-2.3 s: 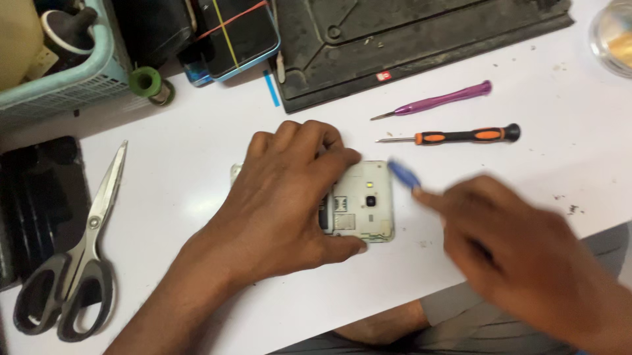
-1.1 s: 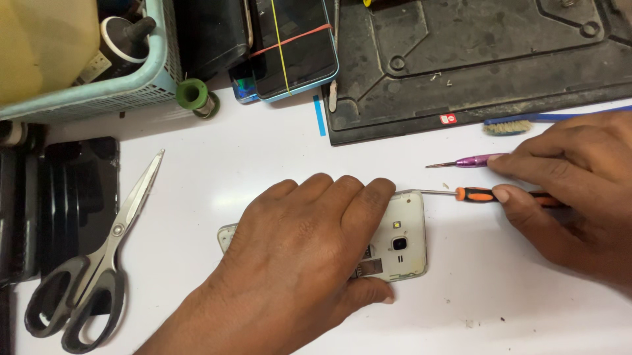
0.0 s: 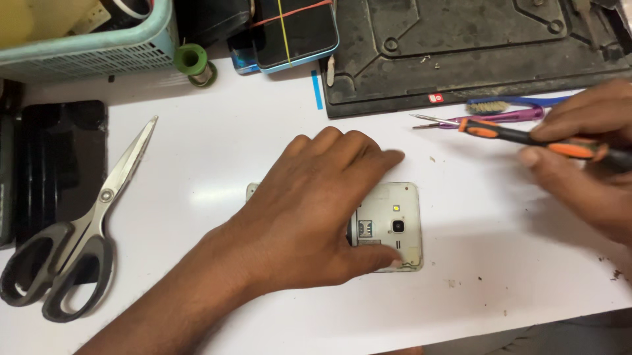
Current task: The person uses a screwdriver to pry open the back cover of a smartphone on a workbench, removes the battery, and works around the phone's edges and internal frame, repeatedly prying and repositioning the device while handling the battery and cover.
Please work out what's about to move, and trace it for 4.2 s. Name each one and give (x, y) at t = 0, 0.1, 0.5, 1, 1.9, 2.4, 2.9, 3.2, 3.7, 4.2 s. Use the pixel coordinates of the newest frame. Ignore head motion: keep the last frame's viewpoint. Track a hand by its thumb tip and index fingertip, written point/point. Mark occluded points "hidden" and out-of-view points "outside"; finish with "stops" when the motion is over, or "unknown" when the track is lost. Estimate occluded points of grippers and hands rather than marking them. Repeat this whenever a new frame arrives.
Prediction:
orange and black screwdriver: (528, 138) (546, 132) (487, 144) (500, 143) (504, 129) (506, 130) (509, 144) (504, 123) (502, 119) (502, 115)
left hand: (390, 268)/(394, 163) (387, 271)/(391, 182) (386, 270)/(390, 188) (388, 269)/(389, 189) stops
right hand: (528, 155)/(549, 133) (551, 137)/(568, 115) (517, 115)/(496, 114) (522, 113)/(504, 104) (469, 157)/(465, 148) (438, 191)/(433, 181) (433, 193)/(428, 189) (432, 188)/(429, 187) stops

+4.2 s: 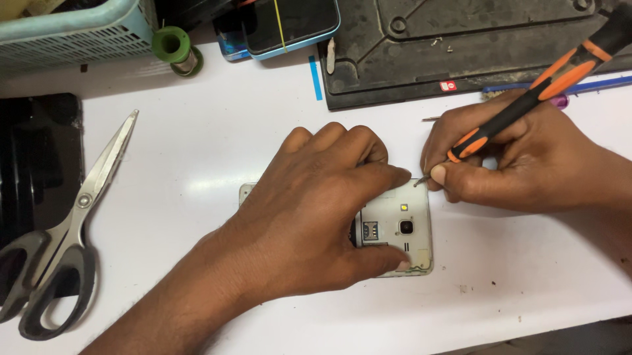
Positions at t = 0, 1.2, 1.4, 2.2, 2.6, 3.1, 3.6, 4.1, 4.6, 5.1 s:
white Samsung smartphone: (337, 229) (337, 233) (337, 233) (336, 300) (323, 258) (320, 252) (312, 249) (307, 244) (317, 252) (320, 249)
orange and black screwdriver: (521, 105) (524, 143) (535, 144) (507, 210) (577, 183) (592, 205) (594, 209) (588, 213) (512, 219) (540, 230)
left hand: (396, 273)/(398, 194) (434, 244)/(434, 118) (526, 192)/(530, 129) (429, 255)/(386, 195) (370, 325)/(353, 243) (380, 319)/(355, 246) (380, 312)/(345, 250) (381, 315)/(351, 254) (381, 310)/(349, 250) (383, 305)/(356, 244)
right hand: (443, 182)/(440, 185) (433, 202)/(442, 189) (442, 205)/(432, 167) (525, 193)/(540, 190) (604, 175)/(596, 163) (629, 221)/(593, 189) (593, 206)/(569, 200) (611, 234)/(562, 204) (576, 260)/(526, 207) (564, 239)/(538, 226)

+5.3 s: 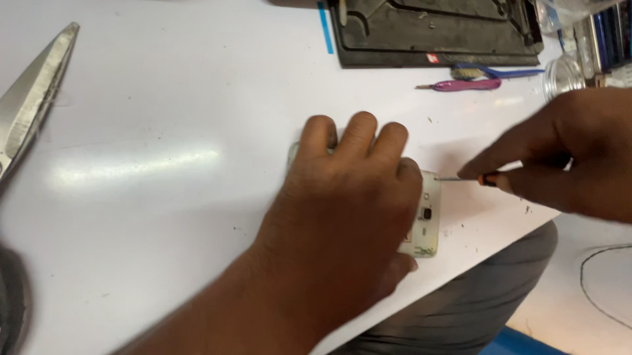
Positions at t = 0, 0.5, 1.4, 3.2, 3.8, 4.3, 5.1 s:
white Samsung smartphone: (363, 202) (357, 208) (367, 211) (357, 171) (361, 176) stops
orange and black screwdriver: (494, 179) (497, 170) (474, 175) (476, 108) (482, 110) (503, 107) (505, 95)
left hand: (401, 255)/(378, 212) (387, 233)/(375, 220) (397, 253)/(369, 216) (372, 226)/(355, 147) (469, 127)/(467, 114) (493, 126)/(496, 111) (490, 124)/(486, 94)
right hand: (497, 185)/(469, 175) (520, 191)/(475, 174) (523, 188)/(515, 171) (482, 68)/(477, 91) (518, 112)/(489, 102) (552, 74)/(511, 81) (584, 79)/(534, 79)

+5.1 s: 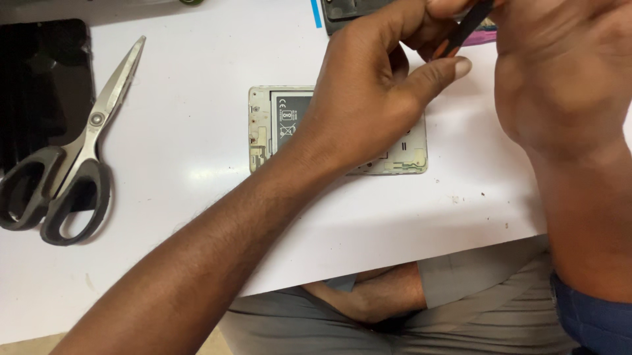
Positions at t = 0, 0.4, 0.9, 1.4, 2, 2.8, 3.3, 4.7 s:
orange and black screwdriver: (466, 27) (462, 27) (463, 30) (465, 33) (467, 28) (466, 26) (465, 24) outside
left hand: (468, 64)/(460, 33) (458, 73)/(423, 67) (473, 67)/(428, 64) (460, 81)/(440, 39) (449, 79)/(430, 69) (452, 78)/(432, 65) (454, 76)/(431, 66) outside/(371, 17)
right hand: outside/(489, 1) outside/(489, 1) outside/(484, 4) outside/(486, 4) outside/(481, 0) outside outside (414, 91)/(439, 76)

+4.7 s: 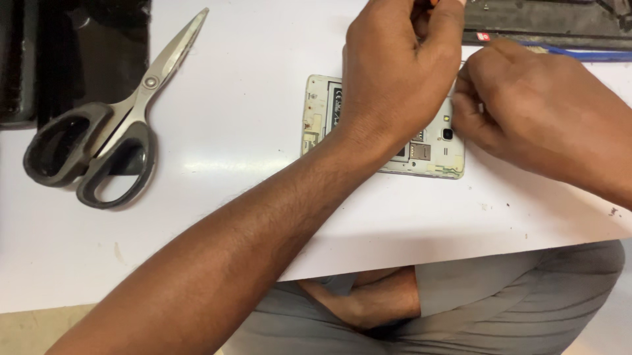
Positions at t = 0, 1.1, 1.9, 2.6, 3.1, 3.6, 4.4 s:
white Samsung smartphone: (385, 128) (385, 128) (385, 128) (385, 128) (385, 128) (391, 130) (422, 51)
orange and black screwdriver: (431, 5) outside outside outside outside outside outside
purple screwdriver: (528, 61) (528, 61) (603, 72) (622, 75) outside outside outside
black Samsung battery: (365, 126) (365, 126) (365, 126) (365, 126) (365, 126) (402, 122) (414, 81)
left hand: outside/(446, 26) (461, 2)/(460, 4) outside (484, 36)/outside (492, 100)/(466, 34) (387, 187)/(404, 90) (438, 1)/(417, 10)
right hand: (460, 102)/(485, 91) outside (549, 77)/(561, 64) (553, 72)/(562, 62) (553, 16)/(546, 17) outside (488, 21)/(456, 43)

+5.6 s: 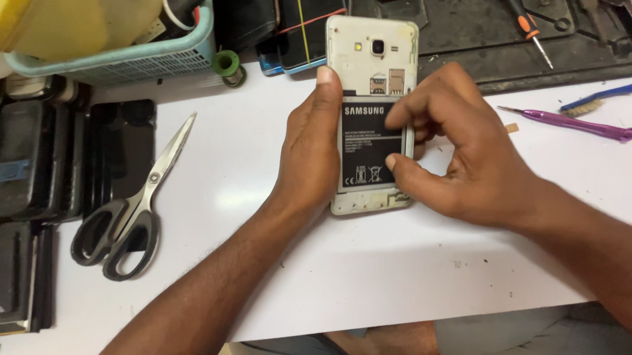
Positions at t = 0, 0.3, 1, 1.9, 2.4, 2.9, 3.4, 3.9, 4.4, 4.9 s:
white Samsung smartphone: (372, 115) (355, 106) (353, 107) (355, 107) (399, 158) (381, 111) (409, 93) (404, 99) (400, 103) (401, 95)
black Samsung battery: (371, 143) (359, 136) (359, 134) (414, 174) stops
left hand: (323, 76)/(375, 86) (302, 64)/(370, 68) (314, 72)/(386, 100) (345, 72)/(330, 38) (428, 189)/(373, 110) (315, 73)/(311, 40) (314, 67)/(330, 10) (316, 70)/(334, 34) (326, 77)/(325, 39) (373, 115)/(375, 98)
right hand: (401, 161)/(396, 126) (381, 179)/(375, 109) (387, 186)/(371, 128) (440, 100)/(443, 66) (450, 99)/(417, 81) (428, 107)/(424, 78) (452, 80)/(436, 95) (446, 86)/(433, 100) (443, 83)/(426, 109) (448, 76)/(427, 103)

